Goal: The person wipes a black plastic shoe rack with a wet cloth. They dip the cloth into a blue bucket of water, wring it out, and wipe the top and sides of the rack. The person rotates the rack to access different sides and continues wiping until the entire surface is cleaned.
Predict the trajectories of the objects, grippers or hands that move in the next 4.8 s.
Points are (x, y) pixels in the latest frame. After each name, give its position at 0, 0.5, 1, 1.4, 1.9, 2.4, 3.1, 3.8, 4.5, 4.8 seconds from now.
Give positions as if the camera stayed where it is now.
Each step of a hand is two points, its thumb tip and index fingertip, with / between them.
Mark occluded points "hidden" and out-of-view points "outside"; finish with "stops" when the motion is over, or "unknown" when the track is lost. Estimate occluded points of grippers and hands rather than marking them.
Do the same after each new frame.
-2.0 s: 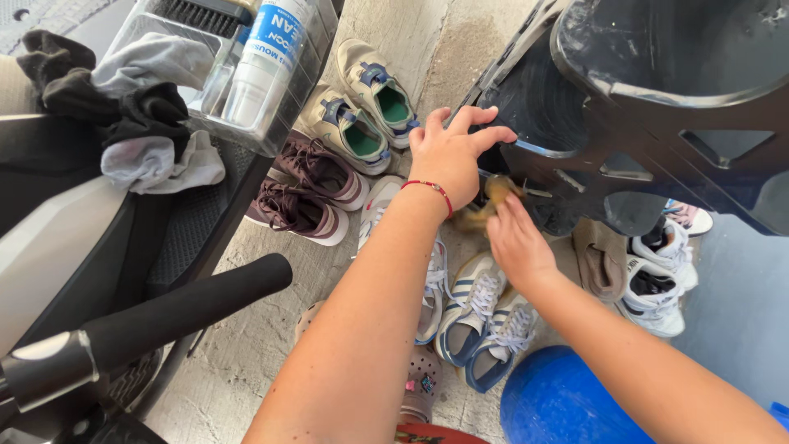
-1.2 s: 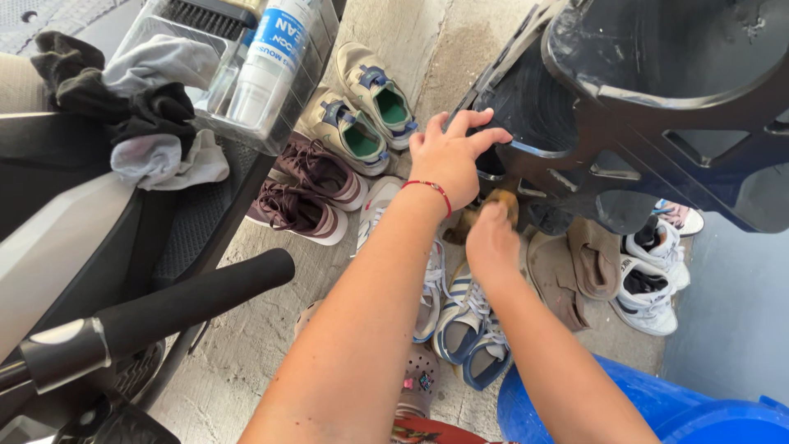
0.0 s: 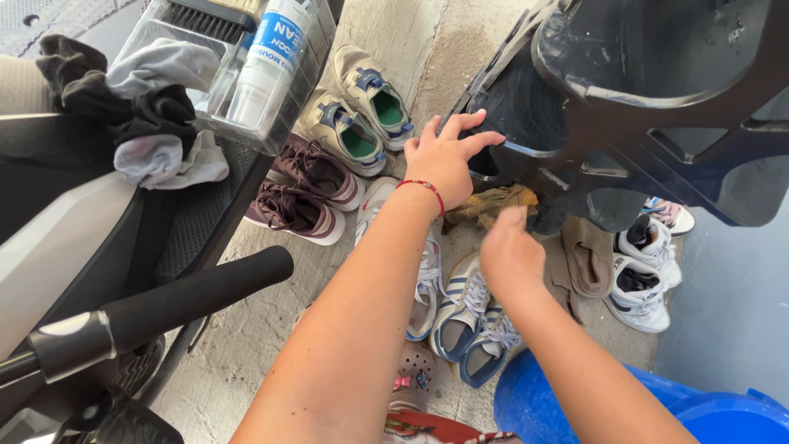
black plastic shoe rack: (604, 117) (603, 120) (609, 118) (614, 110) (617, 101) (627, 101) (666, 81) (651, 88) (643, 92) (650, 88)
brown wet cloth: (493, 205) (494, 208) (493, 201) (510, 201) (503, 212) (534, 213) (543, 199) (533, 228) (584, 235) (580, 230)
left hand: (456, 175)/(499, 143) (454, 180)/(497, 145) (460, 183)/(498, 144) (458, 184)/(499, 144) (460, 187)/(499, 140) (454, 188)/(497, 141) (446, 194)/(496, 146) (448, 193)/(494, 143) (459, 173)/(495, 144) (545, 192)/(540, 217)
right hand: (501, 235)/(522, 209) (515, 226)/(521, 214) (512, 191)/(540, 176) (524, 217)/(545, 197) (535, 226)/(548, 217) (564, 207)/(591, 195) (562, 221)/(591, 206) (571, 247)/(571, 237) (649, 252)/(665, 237) (634, 251)/(653, 223)

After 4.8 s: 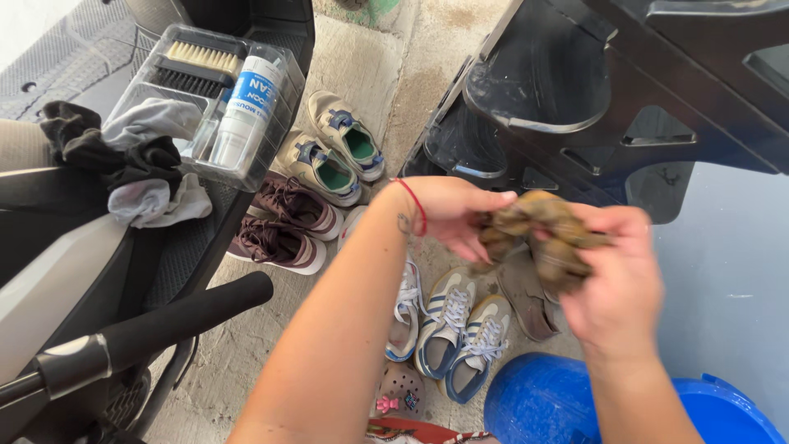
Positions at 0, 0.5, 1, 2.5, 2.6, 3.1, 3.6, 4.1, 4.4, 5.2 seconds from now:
black plastic shoe rack: (573, 109) (580, 112) (587, 126) (571, 116) (567, 120) (564, 134) (566, 120) (564, 140) (568, 147) (563, 127)
brown wet cloth: (540, 234) (517, 246) (525, 236) (538, 234) (536, 234) (521, 249) (538, 231) (515, 260) (517, 262) (476, 293)
left hand: (506, 204)/(507, 227) (470, 180)/(476, 167) (486, 199)/(512, 179) (440, 240)/(428, 222) (444, 236)/(432, 218) (430, 231)/(427, 222) (439, 227)/(434, 224) (432, 233)/(428, 221) (435, 231)/(431, 232) (437, 208)/(431, 217)
right hand: (584, 248)/(595, 221) (532, 252)/(545, 232) (532, 210)/(539, 204) (555, 199)/(567, 210) (551, 200)/(564, 208) (534, 225)/(543, 223) (558, 196)/(570, 206) (531, 235)/(542, 237) (530, 237)/(538, 237) (479, 271)/(487, 255)

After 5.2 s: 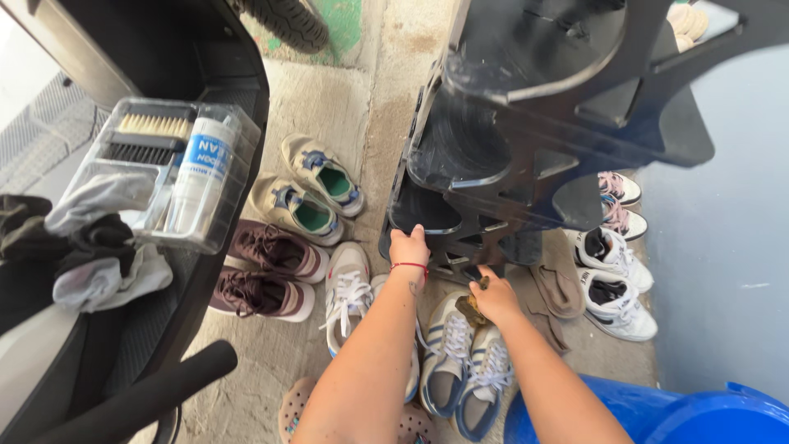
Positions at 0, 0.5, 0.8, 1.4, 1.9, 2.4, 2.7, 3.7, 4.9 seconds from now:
black plastic shoe rack: (530, 130) (533, 111) (526, 79) (501, 86) (460, 98) (471, 107) (462, 113) stops
brown wet cloth: (472, 306) (464, 291) (472, 297) (483, 280) (495, 271) (542, 263) (456, 250) (506, 249) (468, 181)
left hand: (419, 225)/(414, 235) (424, 213)/(411, 221) (422, 204)/(407, 213) (421, 171)/(417, 188) (409, 184)/(416, 192) (400, 275)/(404, 252) (403, 271)/(410, 262) (405, 264)/(409, 257) (403, 270)/(408, 265)
right hand: (471, 282)/(479, 265) (466, 277)/(475, 276) (473, 284)/(480, 281) (481, 255)/(486, 251) (487, 246)/(495, 246) (568, 240)/(575, 232) (470, 272)/(466, 248) (506, 283)/(502, 263) (434, 199)/(422, 184)

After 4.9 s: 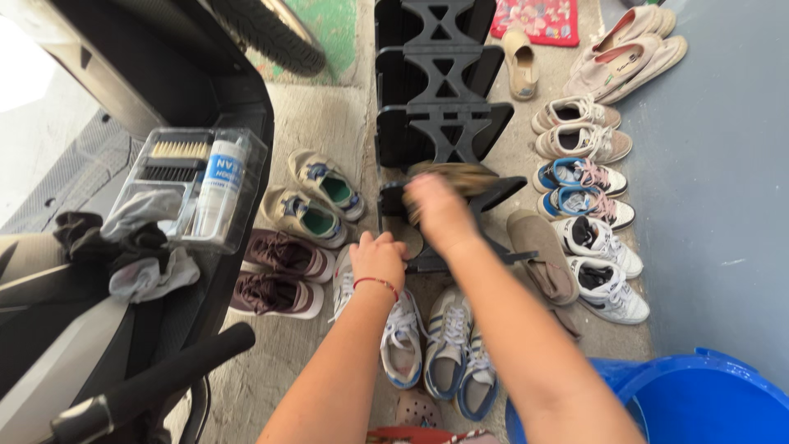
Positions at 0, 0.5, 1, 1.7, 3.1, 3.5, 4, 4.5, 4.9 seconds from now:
black plastic shoe rack: (444, 117) (442, 115) (440, 117) (441, 117) (443, 110) (455, 107) (475, 95) (496, 107) (515, 109)
brown wet cloth: (454, 180) (458, 170) (477, 180) (479, 250) (475, 237) (483, 238) (490, 239) (443, 274) (535, 247)
left hand: (401, 265)/(405, 260) (401, 265)/(406, 260) (400, 264)/(405, 257) (399, 262)/(403, 254) (446, 107)/(412, 90) (447, 119)/(429, 98) (461, 121)/(447, 93) (464, 162)/(463, 131) (456, 199)/(454, 170)
right hand: (424, 199)/(412, 186) (434, 195)/(426, 183) (459, 208)/(451, 198) (468, 274)/(460, 248) (462, 209)/(486, 210) (478, 206)/(497, 212) (478, 224)/(489, 233) (454, 246)/(470, 254) (524, 204)/(537, 209)

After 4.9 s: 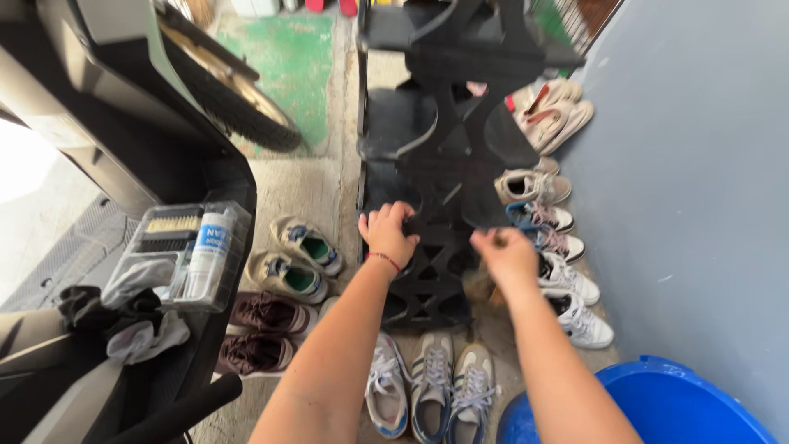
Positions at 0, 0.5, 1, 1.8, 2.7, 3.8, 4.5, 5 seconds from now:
black plastic shoe rack: (454, 160) (452, 147) (455, 150) (454, 157) (459, 131) (454, 130) (448, 112) (449, 107)
brown wet cloth: (491, 274) (479, 238) (441, 293) (457, 268) (461, 282) (476, 259) (420, 226) (423, 222)
left hand: (416, 239)/(411, 215) (357, 180)/(356, 183) (365, 127)/(355, 96) (355, 165)/(335, 143) (357, 166)/(361, 171) (387, 200)/(384, 181) stops
right hand: (474, 237)/(488, 240) (514, 174)/(495, 193) (495, 245)/(476, 253) (485, 226)/(474, 231) (453, 216)/(448, 225) (437, 210)/(465, 186) (425, 171)/(445, 184) (431, 166)/(452, 178)

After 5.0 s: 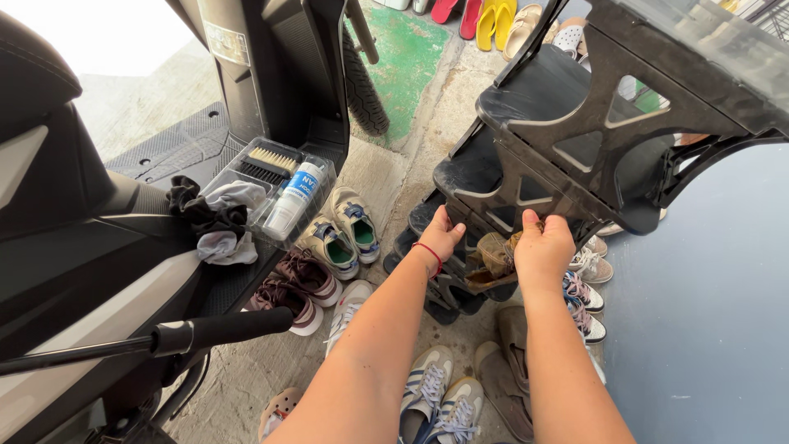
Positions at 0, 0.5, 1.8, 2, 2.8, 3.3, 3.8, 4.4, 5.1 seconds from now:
black plastic shoe rack: (561, 170) (563, 168) (559, 172) (559, 177) (552, 174) (552, 174) (549, 179) (541, 187) (550, 208)
brown wet cloth: (497, 257) (503, 253) (510, 263) (510, 268) (519, 286) (518, 273) (514, 281) (510, 302) (517, 313)
left hand: (464, 226)/(465, 210) (466, 232)/(468, 218) (473, 229)/(467, 222) (471, 229)/(469, 220) (489, 247)/(479, 250) (499, 245)/(485, 248) (493, 245)/(481, 244) (456, 238)/(442, 237) (465, 229)/(472, 224)
right hand: (528, 213)/(540, 230) (536, 211)/(547, 224) (532, 214)/(542, 227) (530, 218)/(540, 228) (519, 233)/(537, 245) (525, 226)/(535, 235) (517, 231)/(529, 243) (504, 248)/(526, 250) (522, 266)/(536, 263)

